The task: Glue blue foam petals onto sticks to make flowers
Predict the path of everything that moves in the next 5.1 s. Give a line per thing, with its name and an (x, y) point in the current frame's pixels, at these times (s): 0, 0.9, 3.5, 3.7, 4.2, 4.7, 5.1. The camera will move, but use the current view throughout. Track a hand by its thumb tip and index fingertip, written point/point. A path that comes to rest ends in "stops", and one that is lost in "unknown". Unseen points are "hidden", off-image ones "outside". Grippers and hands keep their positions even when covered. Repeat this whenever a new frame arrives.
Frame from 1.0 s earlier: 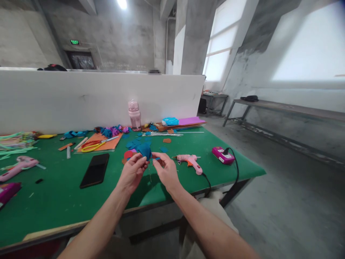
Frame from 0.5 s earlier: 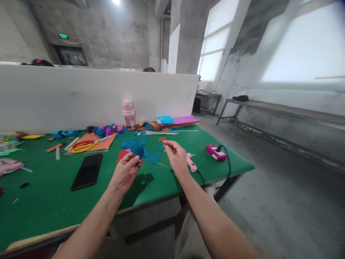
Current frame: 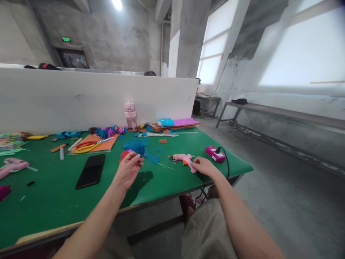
pink hot glue gun: (186, 159) (173, 146) (164, 150) (165, 150) (168, 151) (181, 152) (182, 154)
right hand: (191, 164)/(194, 166) (171, 154)/(170, 154) (165, 160)/(162, 153) (165, 159)/(163, 156) (167, 156)/(166, 160) (183, 157)/(183, 160) (184, 155)/(187, 162)

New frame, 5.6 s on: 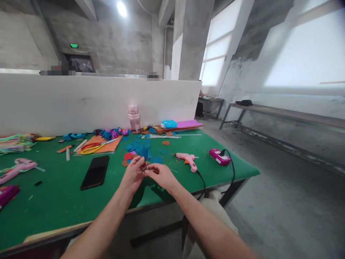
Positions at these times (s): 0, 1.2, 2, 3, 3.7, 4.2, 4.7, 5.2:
left hand: (145, 159)/(141, 158) (151, 162)/(149, 163) (151, 162)/(148, 164) (148, 162)/(145, 163) (154, 166)/(152, 167) (154, 164)/(153, 167) (153, 164)/(152, 162) (151, 161)/(149, 159)
right hand: (146, 171)/(144, 172) (154, 162)/(149, 157) (153, 163)/(149, 156) (154, 161)/(151, 158) (154, 160)/(154, 160) (151, 164)/(150, 162) (154, 162)/(151, 165) (152, 165)/(149, 166)

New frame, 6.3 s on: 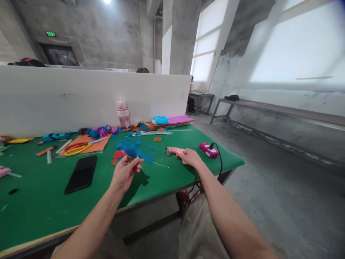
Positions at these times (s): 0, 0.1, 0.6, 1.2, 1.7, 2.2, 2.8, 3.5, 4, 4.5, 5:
pink hot glue gun: (178, 152) (177, 147) (161, 145) (156, 152) (154, 153) (153, 153) (153, 153) (152, 153) (152, 153) (152, 153) (160, 149)
right hand: (179, 154)/(183, 159) (179, 151)/(180, 155) (161, 155)/(158, 156) (157, 165)/(152, 155) (157, 165)/(152, 152) (157, 165)/(151, 153) (156, 166)/(151, 155) (156, 166)/(151, 155) (157, 166)/(151, 156) (157, 165)/(152, 157) (163, 156)/(160, 159)

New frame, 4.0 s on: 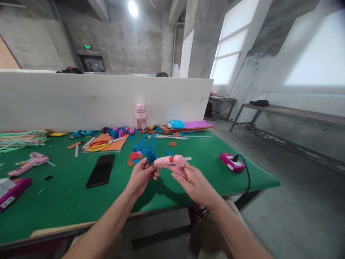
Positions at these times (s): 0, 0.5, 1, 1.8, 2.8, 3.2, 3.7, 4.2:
blue foam flower on a stick: (150, 155) (150, 156) (150, 156) (148, 156) (157, 158) (159, 159) (159, 160) (147, 154)
pink hot glue gun: (174, 161) (174, 161) (182, 158) (197, 157) (204, 165) stops
left hand: (158, 166)/(156, 163) (158, 165)/(156, 163) (157, 165)/(157, 163) (155, 165)/(155, 164) (162, 170)/(158, 170) (162, 173)/(159, 172) (164, 171)/(160, 172) (154, 163)/(149, 165)
right hand: (174, 174)/(168, 162) (175, 173)/(170, 163) (182, 164)/(178, 166) (195, 160)/(196, 164) (150, 170)/(159, 165) (157, 165)/(161, 168) (161, 168)/(162, 170) (179, 153)/(178, 155)

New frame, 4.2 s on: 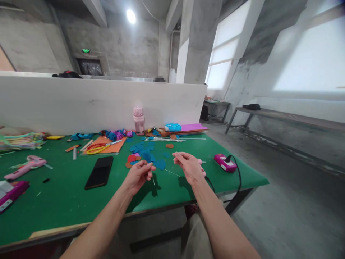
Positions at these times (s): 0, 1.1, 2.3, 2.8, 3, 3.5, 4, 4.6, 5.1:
blue foam flower on a stick: (146, 155) (151, 159) (156, 161) (159, 162) (148, 156) (149, 157) (150, 156) (148, 165) (156, 171)
left hand: (152, 164)/(147, 166) (155, 168)/(152, 169) (155, 170)/(156, 171) (156, 170)/(156, 171) (153, 165)/(151, 168) (150, 164)/(148, 167) (150, 164)/(149, 166) (150, 169)/(152, 167) (154, 174)/(157, 174)
right hand: (175, 154)/(174, 156) (161, 162)/(158, 160) (155, 170)/(156, 162) (155, 170)/(158, 161) (168, 156)/(166, 159) (169, 156)/(170, 161) (167, 157)/(168, 164) (170, 156)/(170, 159) (162, 165)/(158, 164)

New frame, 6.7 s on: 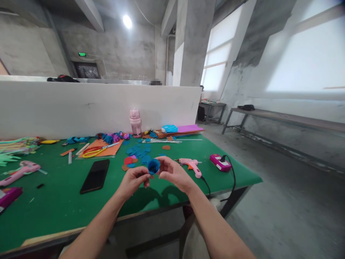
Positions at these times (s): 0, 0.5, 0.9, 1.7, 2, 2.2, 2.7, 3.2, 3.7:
blue foam flower on a stick: (154, 167) (158, 170) (158, 171) (142, 157) (144, 158) (145, 159) (127, 154) (124, 149) (125, 148)
left hand: (152, 176)/(151, 178) (153, 177)/(155, 178) (152, 178)/(154, 178) (149, 168)/(146, 170) (150, 170)/(146, 171) (151, 171)/(147, 172) (135, 163)/(131, 165) (127, 161)/(124, 161) (126, 159)/(123, 159)
right hand: (158, 175)/(154, 162) (161, 163)/(158, 165) (160, 164)/(158, 168) (152, 168)/(150, 167) (146, 170)/(148, 166) (147, 169)/(149, 167) (174, 151)/(172, 152) (159, 159)/(159, 161) (144, 163)/(147, 158)

